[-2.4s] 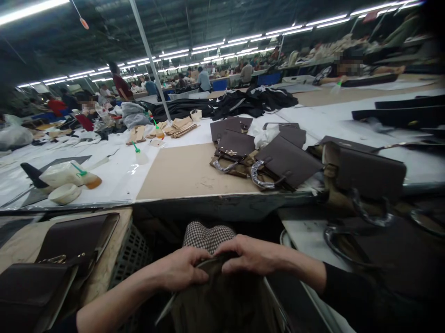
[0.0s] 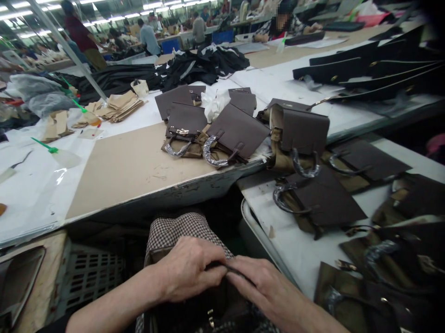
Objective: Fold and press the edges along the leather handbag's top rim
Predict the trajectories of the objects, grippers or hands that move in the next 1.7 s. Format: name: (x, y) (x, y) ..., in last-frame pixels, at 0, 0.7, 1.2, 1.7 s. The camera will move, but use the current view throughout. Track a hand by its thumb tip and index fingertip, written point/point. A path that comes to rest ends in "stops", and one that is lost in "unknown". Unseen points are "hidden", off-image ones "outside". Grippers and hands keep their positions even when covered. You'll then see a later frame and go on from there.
olive and brown leather handbag: (205, 310) (188, 295) outside outside
left hand: (222, 270)/(225, 274) (177, 252)/(181, 258) (140, 320)/(155, 261) outside
right hand: (230, 275)/(224, 285) (226, 273)/(225, 292) (180, 301)/(171, 282) unknown

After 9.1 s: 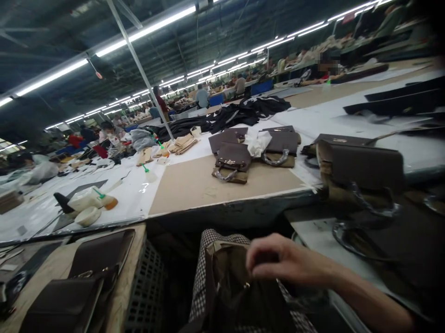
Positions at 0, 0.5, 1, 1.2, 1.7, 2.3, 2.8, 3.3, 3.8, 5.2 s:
olive and brown leather handbag: (240, 294) (202, 291) (187, 283) (185, 282) (192, 292) (192, 299) (195, 299) (204, 290) (206, 285) hidden
right hand: (257, 281)/(251, 283) (200, 267)/(197, 261) (189, 257)/(193, 257) (192, 257)/(195, 258) (199, 260)/(204, 261) (204, 260)/(208, 263) (207, 260)/(212, 265) (210, 257)/(214, 260) (212, 258)/(217, 260) unknown

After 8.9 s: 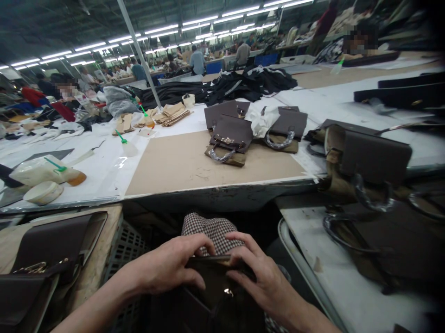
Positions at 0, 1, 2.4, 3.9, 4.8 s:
olive and brown leather handbag: (209, 298) (229, 310) (224, 305) (206, 298) (231, 296)
left hand: (205, 290)/(216, 258) (233, 275)/(238, 275) (223, 265)/(216, 266) (175, 279)/(177, 257) (198, 270)/(202, 251)
right hand: (236, 269)/(232, 268) (245, 273)/(237, 271) (229, 266)/(223, 259) (208, 270)/(216, 275) (208, 264)/(211, 267)

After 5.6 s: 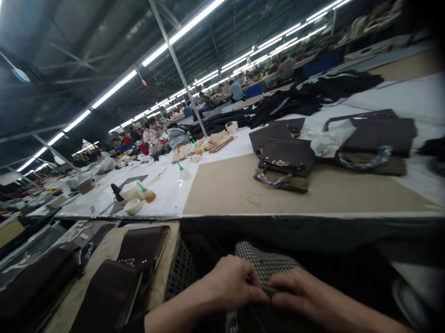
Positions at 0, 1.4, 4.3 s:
olive and brown leather handbag: (268, 317) (297, 332) hidden
left hand: (266, 302)/(258, 292) (252, 300)/(254, 281) unknown

